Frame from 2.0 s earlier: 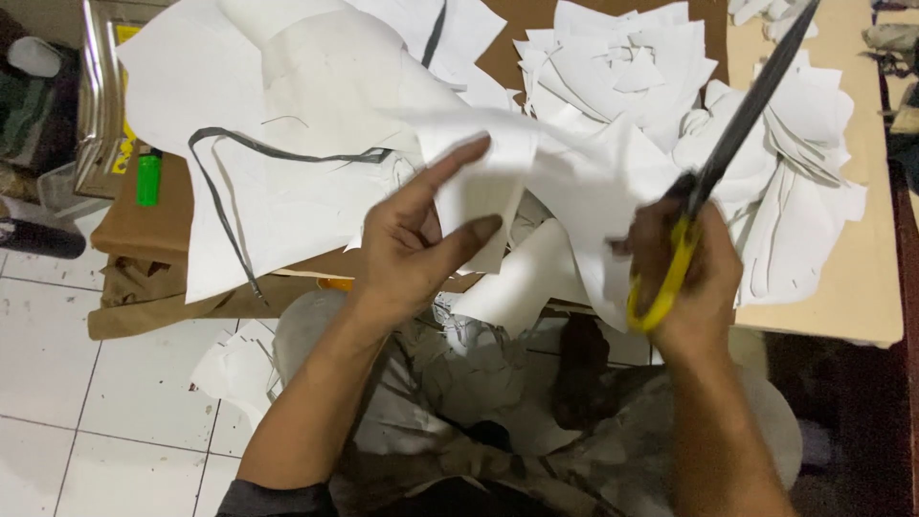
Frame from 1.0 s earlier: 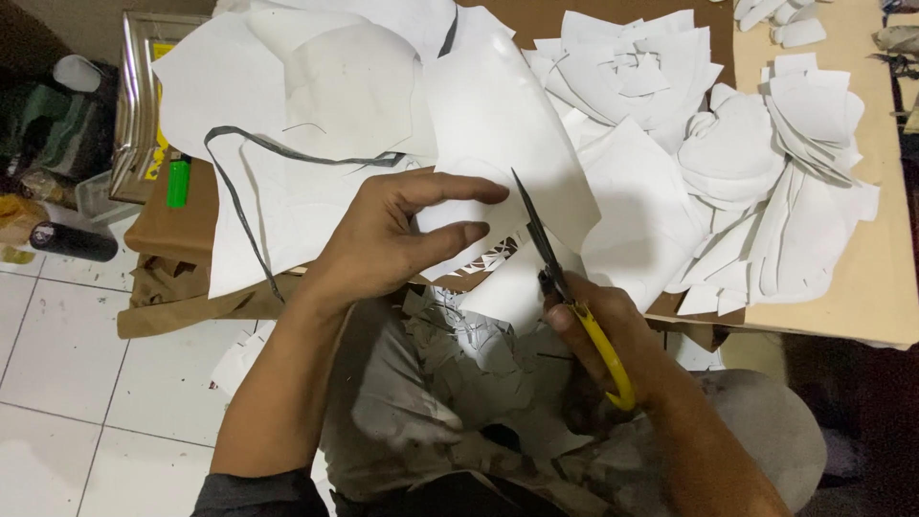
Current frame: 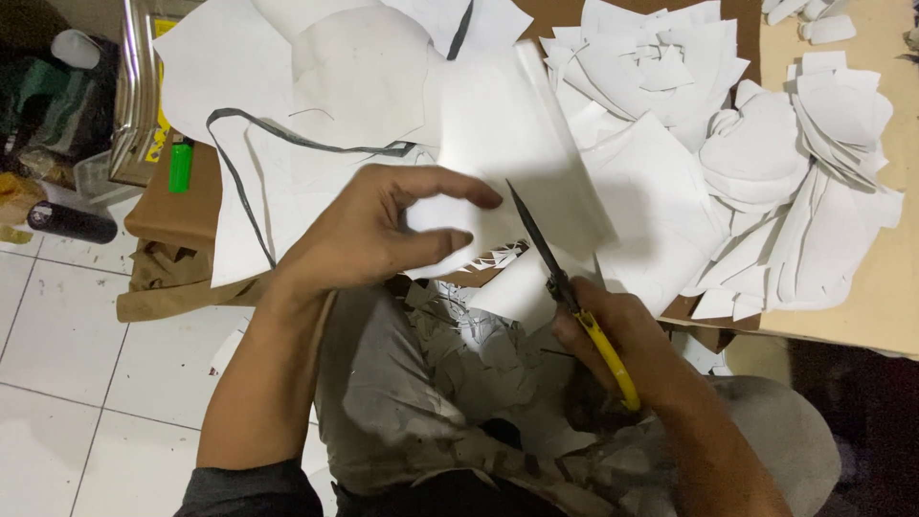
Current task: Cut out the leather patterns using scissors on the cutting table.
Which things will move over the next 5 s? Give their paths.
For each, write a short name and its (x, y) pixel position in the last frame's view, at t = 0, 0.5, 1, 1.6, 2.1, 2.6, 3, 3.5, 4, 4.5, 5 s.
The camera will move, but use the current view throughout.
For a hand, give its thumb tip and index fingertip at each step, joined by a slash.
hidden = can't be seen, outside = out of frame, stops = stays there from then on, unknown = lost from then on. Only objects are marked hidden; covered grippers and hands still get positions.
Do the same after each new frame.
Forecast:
yellow-handled scissors: (564, 290) (556, 288) (564, 302) (597, 276) (560, 280) (568, 276) (563, 278) (569, 278) (565, 278) (577, 278) (578, 277)
white leather pattern piece: (510, 161) (505, 241) (470, 279) (532, 174) (466, 91) (471, 92) (472, 95) (479, 102) (489, 123) (516, 139) (513, 143)
long dark strip: (233, 113) (233, 113) (233, 113) (326, 198) (376, 244) stops
left hand: (466, 242)/(495, 200) (458, 281)/(511, 257) (457, 292)/(470, 264) (555, 248)/(547, 188) (517, 191)/(493, 110) (522, 195)/(493, 115) (521, 195)/(496, 116) (529, 199)/(502, 127) (528, 203)/(507, 134) (545, 216)/(531, 145) (548, 219)/(532, 147)
right hand: (552, 321)/(563, 323) (548, 322)/(560, 324) (558, 338)/(555, 350) (562, 287)/(555, 293) (555, 312)/(533, 295) (556, 303)/(553, 313) (558, 313)/(538, 301) (556, 307)/(549, 310) (552, 314)/(536, 299) (558, 307)/(544, 292) (561, 300)/(554, 303)

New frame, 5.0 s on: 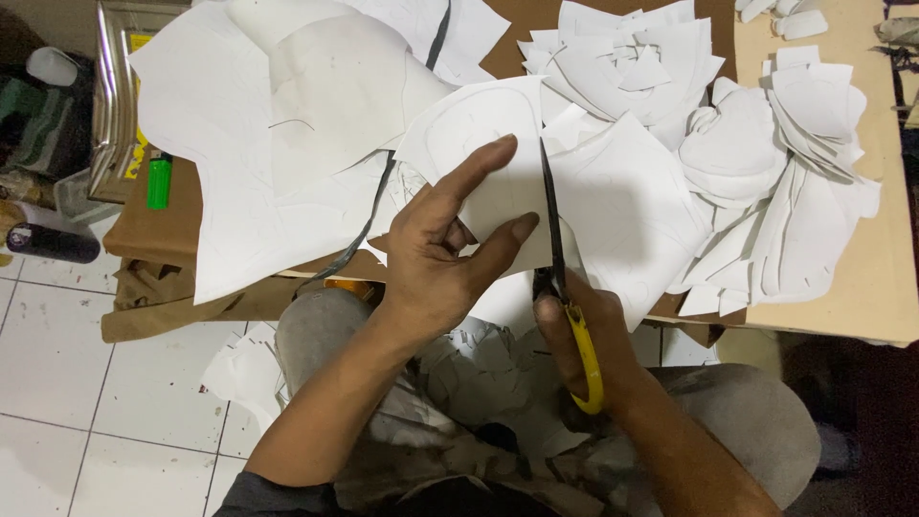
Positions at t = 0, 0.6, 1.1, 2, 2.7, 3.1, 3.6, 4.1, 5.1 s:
yellow-handled scissors: (559, 279) (577, 280) (572, 276) (590, 273) (586, 271) (594, 274) (590, 280) (590, 290) (577, 267)
white leather pattern piece: (485, 149) (518, 194) (502, 197) (511, 228) (510, 227) (511, 228) (487, 224) (468, 223) (479, 137)
left hand: (525, 223)/(503, 152) (547, 248)/(537, 187) (529, 239)/(514, 176) (519, 268)/(524, 204) (514, 268)/(526, 197) (505, 269)/(527, 193) (471, 271)/(510, 192) (452, 269)/(502, 202) (549, 173)/(514, 119)
right hand: (542, 303)/(537, 306) (554, 291)/(534, 257) (556, 298)/(546, 305) (573, 297)/(567, 304) (569, 306)/(555, 282) (573, 299)/(569, 311) (573, 311)/(580, 320) (580, 318)/(607, 334) (553, 282)/(561, 305)

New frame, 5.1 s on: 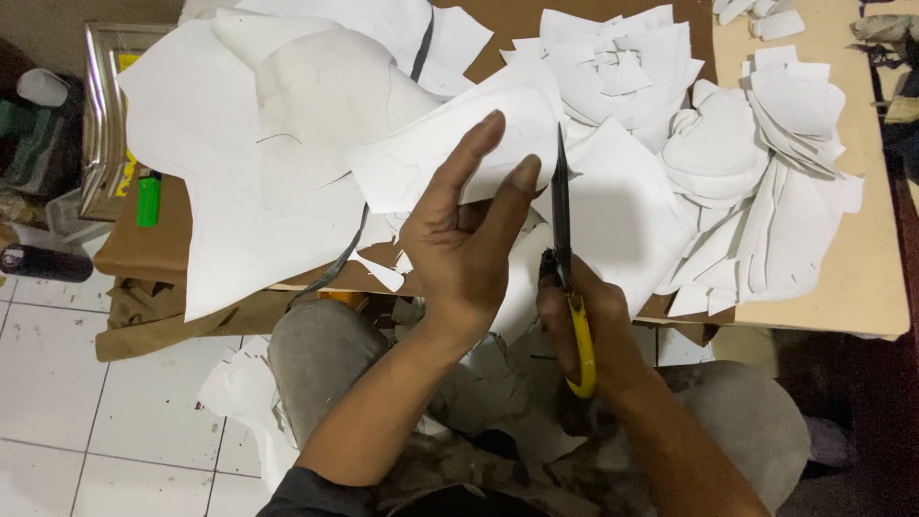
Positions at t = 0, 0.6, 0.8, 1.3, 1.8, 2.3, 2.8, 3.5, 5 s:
yellow-handled scissors: (564, 270) (586, 264) (585, 264) (593, 254) (589, 259) (571, 266) (575, 263) (584, 273) (572, 271)
white leather pattern piece: (459, 146) (482, 171) (476, 172) (491, 178) (477, 141) (467, 152) (471, 152) (467, 135) (507, 164)
left hand: (529, 179)/(493, 128) (548, 215)/(527, 159) (542, 217)/(524, 153) (549, 233)/(537, 174) (515, 222)/(515, 205) (541, 197)/(493, 160) (541, 206)/(501, 166) (524, 212)/(493, 155) (532, 224)/(505, 156)
right hand: (541, 285)/(550, 308) (567, 278)/(558, 285) (567, 282)/(561, 292) (574, 278)/(560, 259) (566, 280)/(567, 295) (550, 290)/(540, 289) (559, 292)/(543, 278) (567, 297)/(569, 303) (553, 298)/(554, 304)

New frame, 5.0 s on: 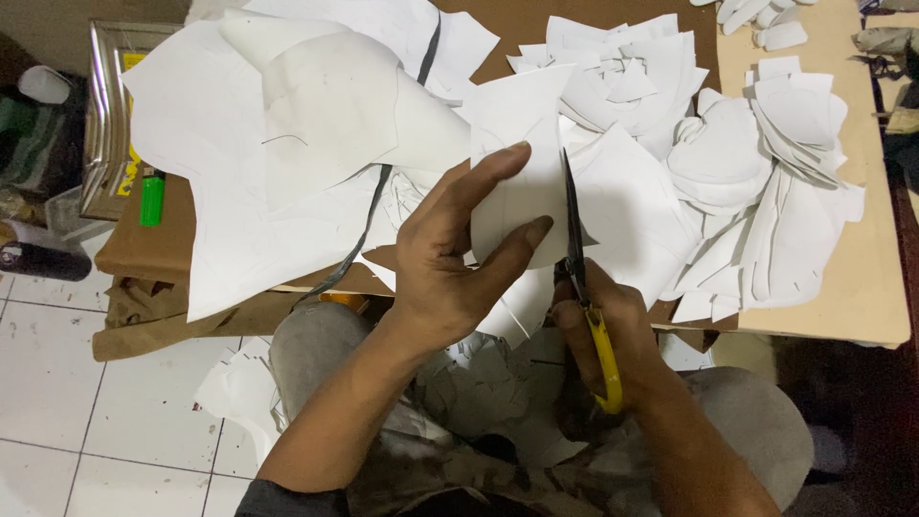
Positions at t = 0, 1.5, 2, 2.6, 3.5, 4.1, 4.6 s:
yellow-handled scissors: (577, 273) (702, 217) (578, 269) (545, 278) (560, 277) (555, 279) (558, 286)
white leather pattern piece: (517, 165) (572, 229) (478, 133) (438, 112) (492, 148) (489, 139) (490, 139)
left hand: (540, 225)/(516, 157) (501, 240)/(502, 213) (499, 181)/(481, 124) (484, 167)/(447, 103) (526, 205)/(509, 140) (513, 204)/(489, 151) (506, 207)/(482, 130)
right hand: (559, 298)/(558, 305) (619, 237)/(624, 245) (556, 296)/(541, 290) (532, 312)/(515, 291) (546, 302)/(529, 289) (537, 302)/(540, 315) (545, 307)/(545, 311)

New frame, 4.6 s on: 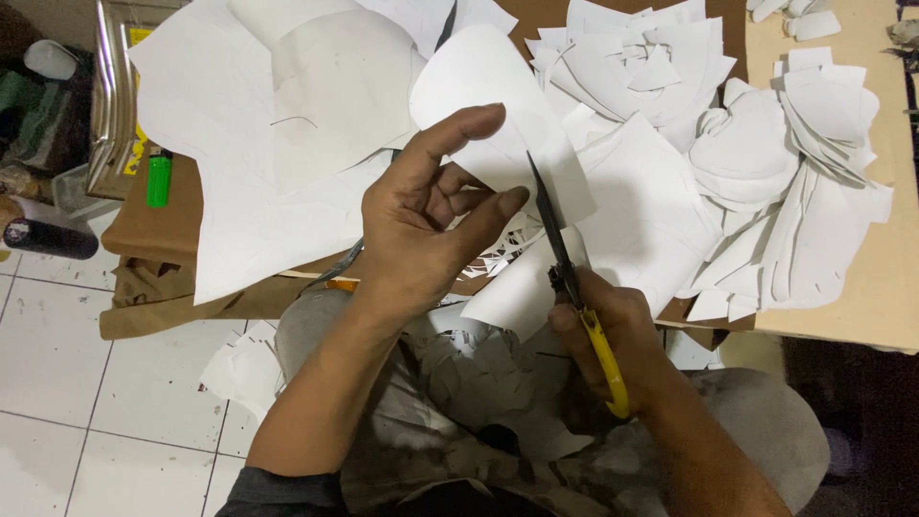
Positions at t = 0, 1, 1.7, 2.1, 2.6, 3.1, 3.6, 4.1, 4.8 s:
yellow-handled scissors: (569, 281) (546, 291) (556, 291) (545, 293) (556, 293) (549, 305) (558, 312) (565, 317) (559, 300)
white leather pattern piece: (505, 126) (509, 150) (523, 168) (526, 183) (532, 192) (529, 211) (542, 241) (546, 247) (556, 207)
left hand: (520, 198)/(497, 116) (495, 215)/(474, 114) (507, 229)/(500, 132) (496, 220)/(493, 128) (512, 224)/(508, 135) (473, 227)/(517, 158) (480, 255)/(542, 185) (494, 270)/(549, 194) (499, 239)/(525, 164)
right hand: (554, 303)/(554, 306) (532, 328)/(535, 313) (539, 321)/(549, 323) (529, 327)/(530, 316) (539, 323)/(545, 322) (539, 338)/(549, 347) (547, 343)/(536, 333) (545, 333)/(529, 307) (548, 326)/(548, 341)

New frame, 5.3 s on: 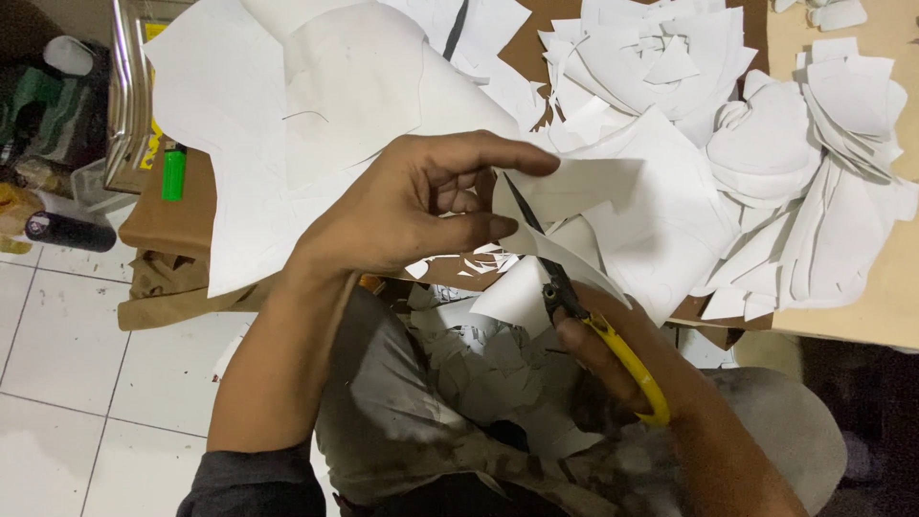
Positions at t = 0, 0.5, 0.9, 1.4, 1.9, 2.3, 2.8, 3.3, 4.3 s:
white leather pattern piece: (560, 201) (566, 179) (572, 183) (573, 180) (576, 173) (587, 160) (570, 141) (547, 116) (486, 110)
left hand: (512, 234)/(551, 164) (519, 227)/(543, 157) (521, 236)/(547, 159) (531, 240)/(544, 163) (520, 231)/(555, 160) (519, 235)/(547, 156) (520, 196)/(533, 136) (526, 200)/(518, 112) (473, 167)/(514, 135)
right hand: (564, 326)/(546, 296) (561, 322)/(568, 338) (562, 331)/(541, 326) (556, 320)/(559, 334) (559, 320)/(562, 337) (560, 319)/(566, 339) (567, 314)/(574, 342) (567, 319)/(576, 340) (544, 306)/(577, 309)

